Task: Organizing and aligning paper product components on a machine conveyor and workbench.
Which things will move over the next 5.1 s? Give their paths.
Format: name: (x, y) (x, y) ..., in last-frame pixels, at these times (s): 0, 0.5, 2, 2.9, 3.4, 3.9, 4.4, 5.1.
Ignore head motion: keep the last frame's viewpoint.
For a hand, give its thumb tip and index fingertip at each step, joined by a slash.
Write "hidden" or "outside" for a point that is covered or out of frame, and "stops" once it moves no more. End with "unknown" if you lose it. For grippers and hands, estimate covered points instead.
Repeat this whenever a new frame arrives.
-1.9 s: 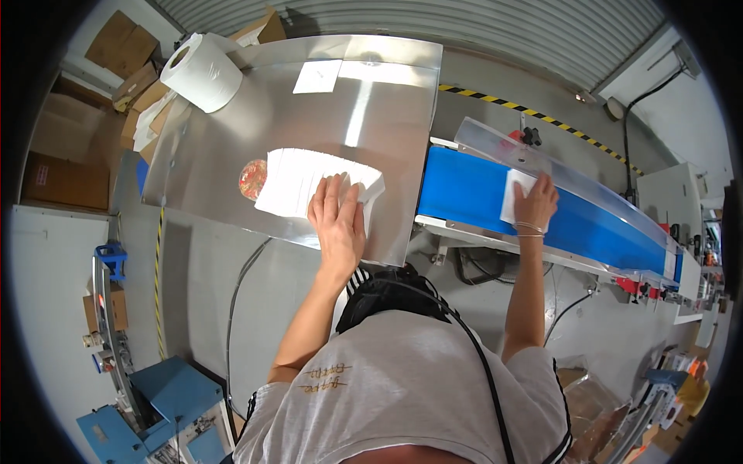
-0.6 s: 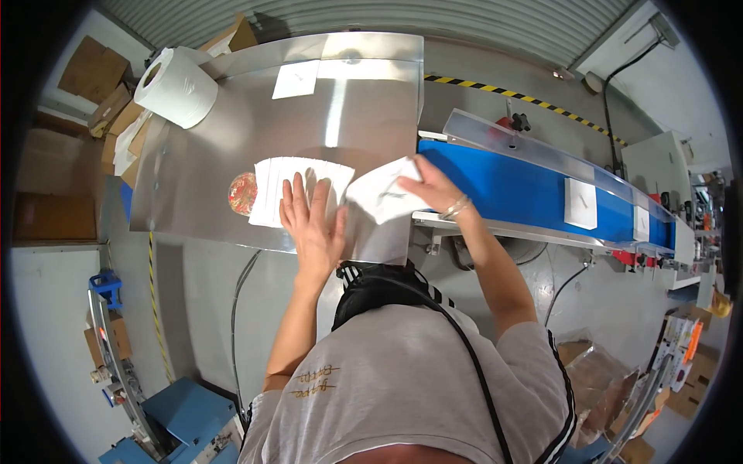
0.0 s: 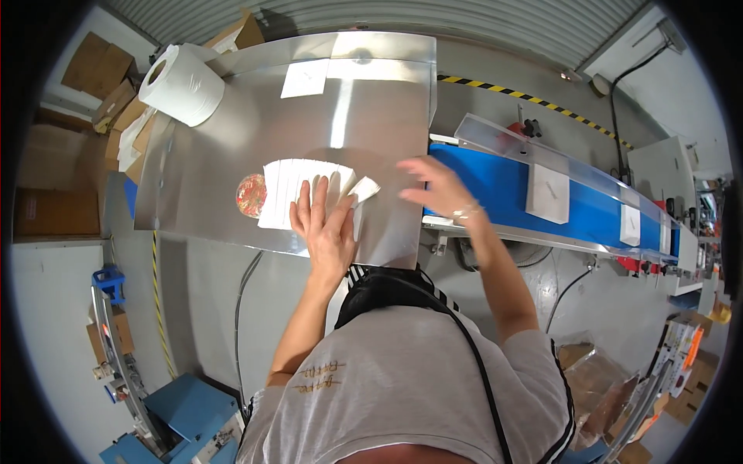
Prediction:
white napkin bundle: (363, 191) (486, 180) (659, 244) hidden hidden hidden hidden hidden
white napkin bundle: hidden hidden (407, 197) (626, 257) (626, 257) (626, 257) (626, 257) hidden
white napkin bundle: hidden hidden hidden (456, 179) (555, 205) stops
white napkin bundle: hidden hidden hidden hidden (276, 221) (494, 185) (671, 263) (671, 263)
white napkin bundle: hidden hidden hidden hidden hidden hidden (374, 185) (551, 199)
left hand: (348, 214)/(350, 197) (333, 210)/(330, 191) (314, 206)/(308, 186) (303, 208)/(300, 189) (314, 208)/(303, 184) (295, 204)/(296, 188) (287, 203)/(279, 182) (298, 207)/(287, 183)
right hand: (409, 194)/(406, 168) (493, 173)/(504, 169) (435, 169)/(442, 169) (468, 167)/(482, 171) (346, 191)/(342, 158) (469, 167)/(495, 150) (400, 168)/(406, 164) (330, 190)/(324, 162)

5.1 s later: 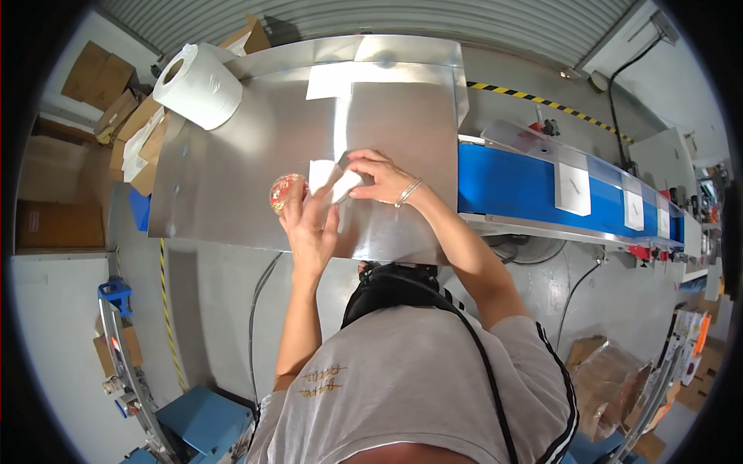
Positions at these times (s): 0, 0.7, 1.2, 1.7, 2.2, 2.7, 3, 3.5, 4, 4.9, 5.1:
white napkin bundle: (345, 186) (557, 183) (557, 183) (557, 183) (557, 183) hidden hidden hidden hidden hidden hidden
white napkin bundle: (320, 176) (386, 206) (481, 176) (568, 185) (568, 185) (568, 185) hidden hidden hidden hidden hidden
left hand: (331, 210)/(320, 186) (364, 218)/(364, 203) (410, 220)/(402, 190) (418, 233)/(415, 229) (429, 229)/(428, 228) (452, 238)/(457, 229) (465, 346)/(476, 341) outside outside outside outside
right hand: (359, 192)/(351, 165) (461, 200)/(478, 154) (500, 170)/(501, 171) (548, 254)/(551, 256) (429, 333)/(428, 333) (378, 364)/(378, 363) (362, 379)/(363, 378) outside outside outside outside

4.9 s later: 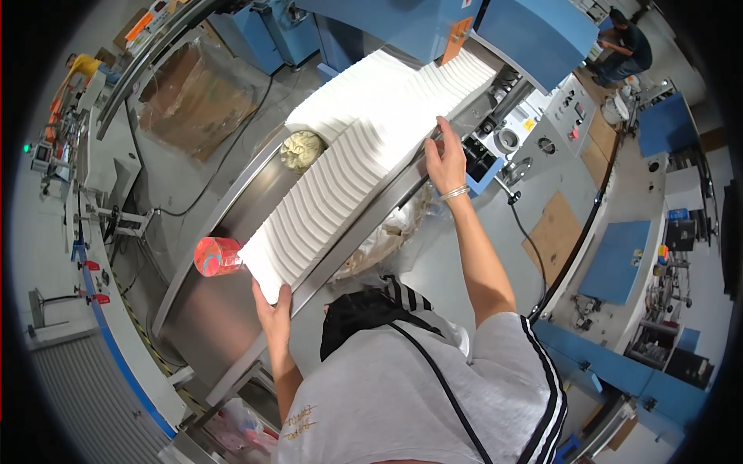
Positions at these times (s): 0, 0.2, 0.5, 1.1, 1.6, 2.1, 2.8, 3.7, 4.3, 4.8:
long stack of white napkins: (331, 203) (329, 199) (328, 199) (328, 196) (333, 195) (331, 192) (258, 271) (253, 267) (259, 260) (241, 281)
red can: (216, 256) (216, 256) (216, 256) (216, 256) (216, 256) (216, 256) (216, 256) (202, 253) (365, 140) (372, 145)
left hand: (286, 286)/(258, 270) (287, 284)/(257, 269) (288, 285)/(257, 269) (288, 284)/(257, 269) (260, 281)/(254, 274) (266, 270)/(259, 258) (232, 327)/(222, 316) (226, 333)/(209, 323) (224, 337)/(208, 327) (216, 335)/(218, 325)
right hand: (429, 142)/(442, 119) (430, 142)/(438, 119) (430, 142)/(433, 122) (428, 140)/(426, 126) (409, 133)/(419, 129) (395, 142)/(413, 129) (327, 232)/(342, 183) (209, 271)/(206, 234) (361, 146)/(376, 118) (288, 209)/(304, 187)

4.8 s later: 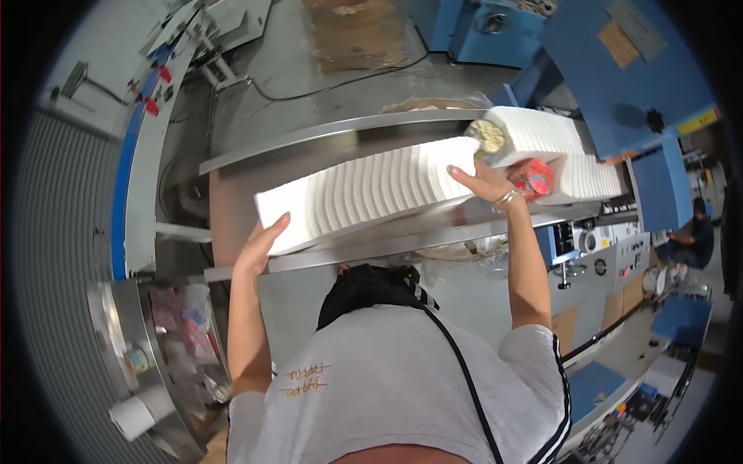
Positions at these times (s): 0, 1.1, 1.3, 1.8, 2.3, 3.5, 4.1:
long stack of white napkins: (369, 189) (261, 179) (171, 223) (130, 303) (136, 347) (131, 355) (115, 349)
left hand: (283, 217)/(278, 211) (213, 242)/(198, 219) (155, 280)/(143, 262) (129, 339)/(140, 336) (144, 378)/(163, 392) (125, 311)/(131, 298) (119, 297)/(108, 304)
right hand: (453, 168)/(457, 161) (343, 145)/(347, 118) (215, 163)/(221, 132) (126, 262)/(127, 255) (114, 316)/(119, 310) (112, 301)/(107, 308) (130, 285)/(125, 285)

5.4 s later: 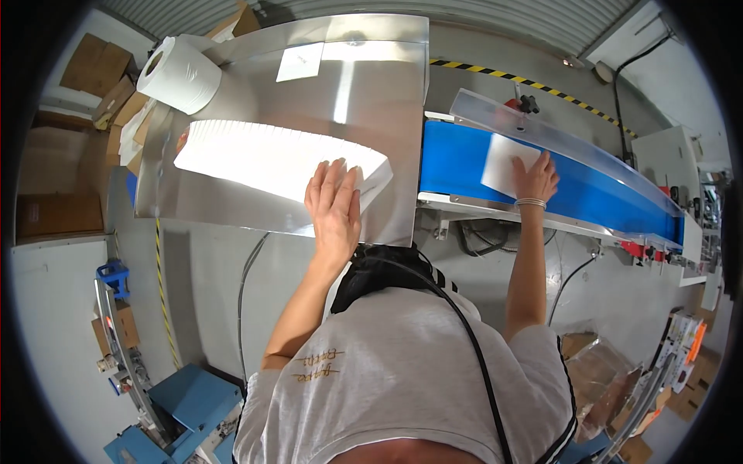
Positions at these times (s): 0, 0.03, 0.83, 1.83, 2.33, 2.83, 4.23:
long stack of white napkins: (282, 160) (280, 161) (275, 159) (271, 161) (274, 160) (270, 157) (263, 155)
white napkin bundle: (509, 166) (515, 167) (612, 198) (612, 198) hidden hidden hidden
white napkin bundle: hidden hidden (421, 172) (361, 181) (501, 162) (571, 181) (571, 181)
white napkin bundle: hidden hidden hidden hidden hidden (369, 171) (588, 189)
left hand: (353, 194)/(358, 172) (352, 194)/(358, 172) (344, 192)/(347, 168) (342, 199)/(355, 179) (344, 193)/(355, 170) (348, 191)/(351, 169) (326, 184)/(330, 166)
right hand: (522, 159)/(544, 155) (517, 157)/(539, 149) (447, 168)/(450, 155) (394, 183)/(396, 167) (510, 152)/(522, 147) (382, 178)/(388, 149) (491, 151)/(511, 146)

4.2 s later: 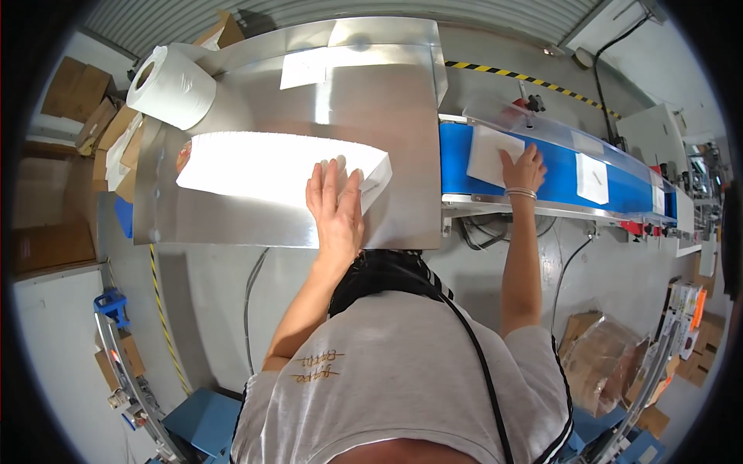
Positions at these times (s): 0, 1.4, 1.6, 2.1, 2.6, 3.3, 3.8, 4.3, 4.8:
long stack of white napkins: (282, 167) (272, 167) (267, 167) (264, 167) (268, 167) (257, 166) (254, 167) (257, 167) (249, 165)
white napkin bundle: (495, 157) (639, 193) (639, 193) (639, 193) hidden hidden hidden hidden hidden
white napkin bundle: hidden (363, 186) (387, 176) (647, 205) stops
white napkin bundle: hidden hidden hidden (360, 188) (484, 150) (636, 191) stops
white napkin bundle: hidden hidden hidden hidden hidden (360, 179) (584, 174) stops
white napkin bundle: hidden hidden hidden hidden hidden hidden (341, 176) (456, 148) (489, 149)
left hand: (352, 193)/(357, 175) (353, 197)/(362, 183) (343, 192)/(341, 169) (343, 195)/(348, 176) (327, 187)/(332, 170) (328, 189)/(326, 169) (320, 190)/(328, 176) (306, 185)/(309, 167) (315, 186)/(311, 166)
right hand: (500, 149)/(518, 143) (431, 176)/(433, 140) (412, 167)/(414, 159) (396, 175)/(394, 144) (493, 145)/(504, 140) (385, 170)/(386, 151) (433, 160)/(437, 133) (468, 140)/(478, 141) (352, 176)/(348, 148)

